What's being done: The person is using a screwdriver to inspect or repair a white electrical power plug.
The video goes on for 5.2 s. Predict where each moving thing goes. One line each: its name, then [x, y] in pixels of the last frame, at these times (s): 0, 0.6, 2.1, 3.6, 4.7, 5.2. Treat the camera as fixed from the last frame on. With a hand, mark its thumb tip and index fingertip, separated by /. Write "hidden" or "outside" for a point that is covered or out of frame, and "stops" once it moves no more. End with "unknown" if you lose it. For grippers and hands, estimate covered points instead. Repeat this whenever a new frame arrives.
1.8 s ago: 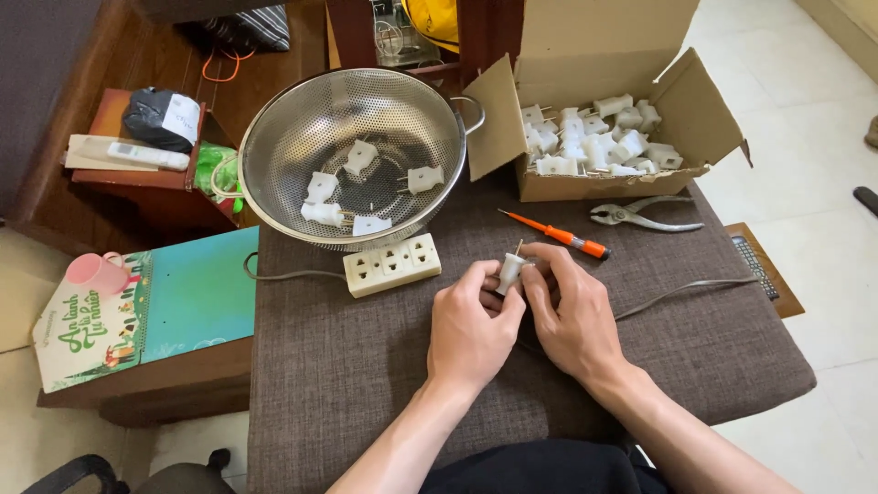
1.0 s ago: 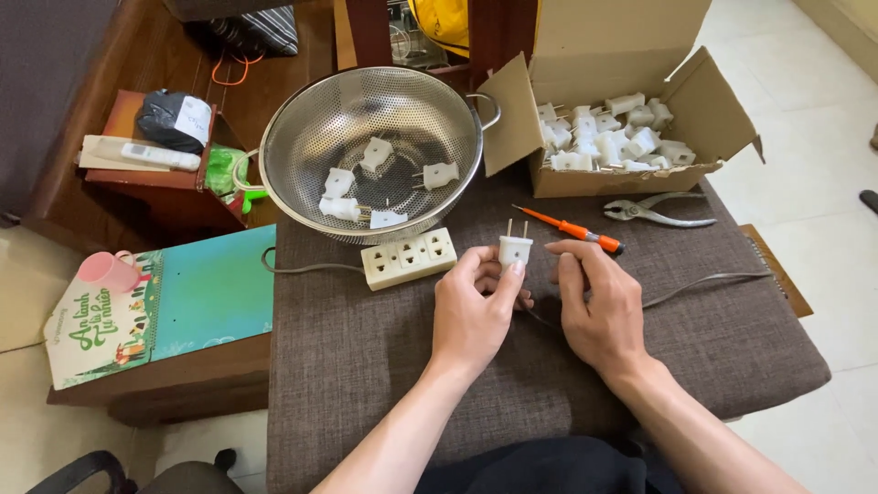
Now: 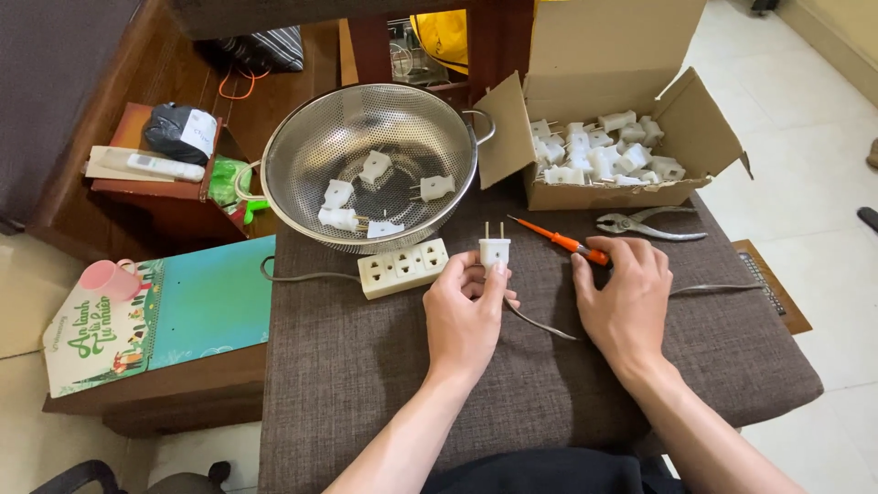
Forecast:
orange screwdriver: [565, 243] [566, 249] [560, 270] [571, 265] stops
right hand: [579, 261]/[591, 244] [610, 248]/[596, 252] [573, 267]/[576, 267] [587, 253]/[587, 270] [588, 253]/[588, 266] [598, 247]/[591, 262]

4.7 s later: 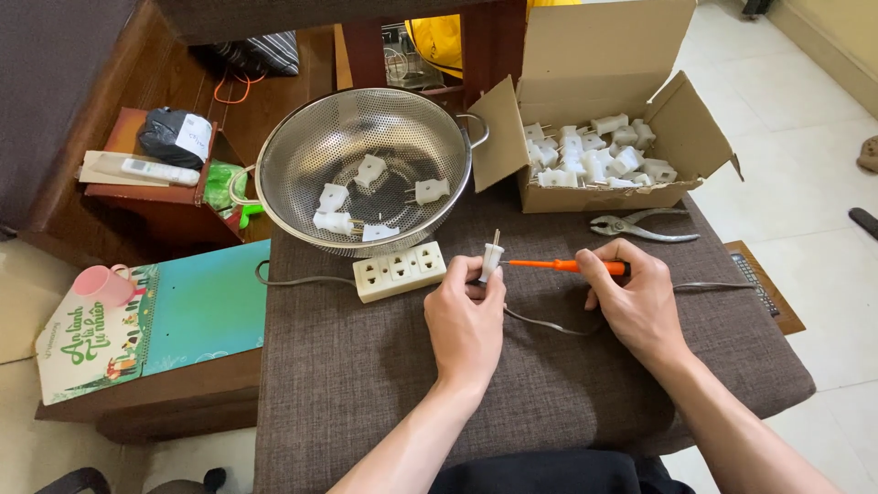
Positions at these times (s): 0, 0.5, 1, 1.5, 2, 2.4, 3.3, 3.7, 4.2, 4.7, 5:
right hand: [581, 254]/[582, 267] [591, 248]/[584, 263] [591, 246]/[585, 263] [592, 246]/[585, 262] [593, 247]/[586, 265] [585, 251]/[590, 257] [578, 249]/[577, 258] [580, 245]/[578, 254] [580, 258]/[578, 263] [584, 262]/[581, 271] [572, 275]/[575, 265]

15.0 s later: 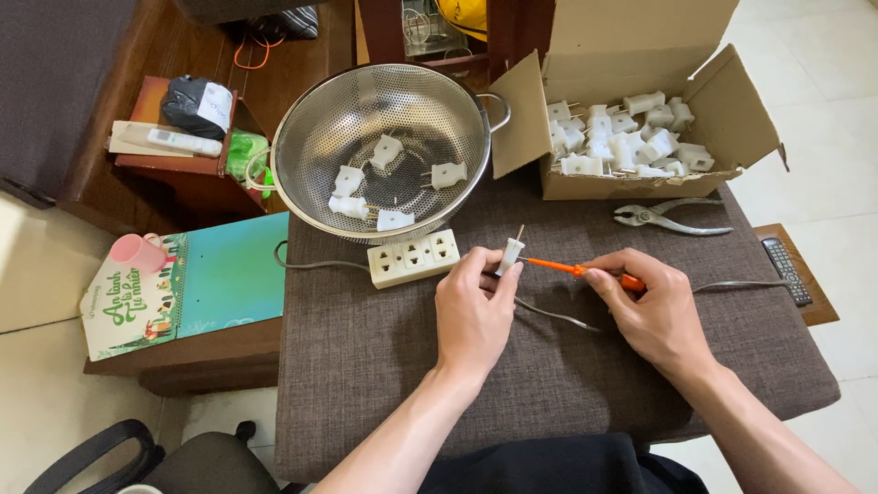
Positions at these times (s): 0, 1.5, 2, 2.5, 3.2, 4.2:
white two-pin power plug: [512, 252] [547, 280] [549, 280] [543, 275] [550, 285] [515, 251]
orange screwdriver: [583, 272] [593, 237] stops
left hand: [515, 267]/[505, 264] [544, 298]/[539, 282] [549, 297]/[542, 288] [545, 287]/[540, 281] [555, 300]/[543, 294] [520, 259]/[515, 261]
right hand: [591, 269]/[584, 265] [553, 251]/[547, 251] [561, 247]/[550, 263] [556, 251]/[550, 261] [559, 256]/[554, 271] [538, 265]/[526, 256]

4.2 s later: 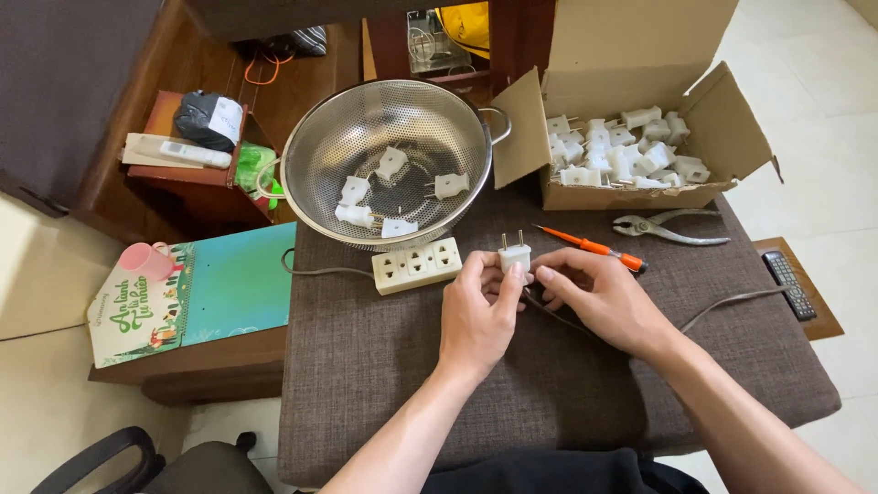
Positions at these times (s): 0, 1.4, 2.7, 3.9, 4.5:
orange screwdriver: [595, 247] [593, 256] [582, 266] [582, 273] [583, 274]
right hand: [537, 271]/[526, 264] [605, 251]/[603, 250] [588, 262]/[585, 266] [589, 272]/[588, 268] [585, 276]/[586, 269]

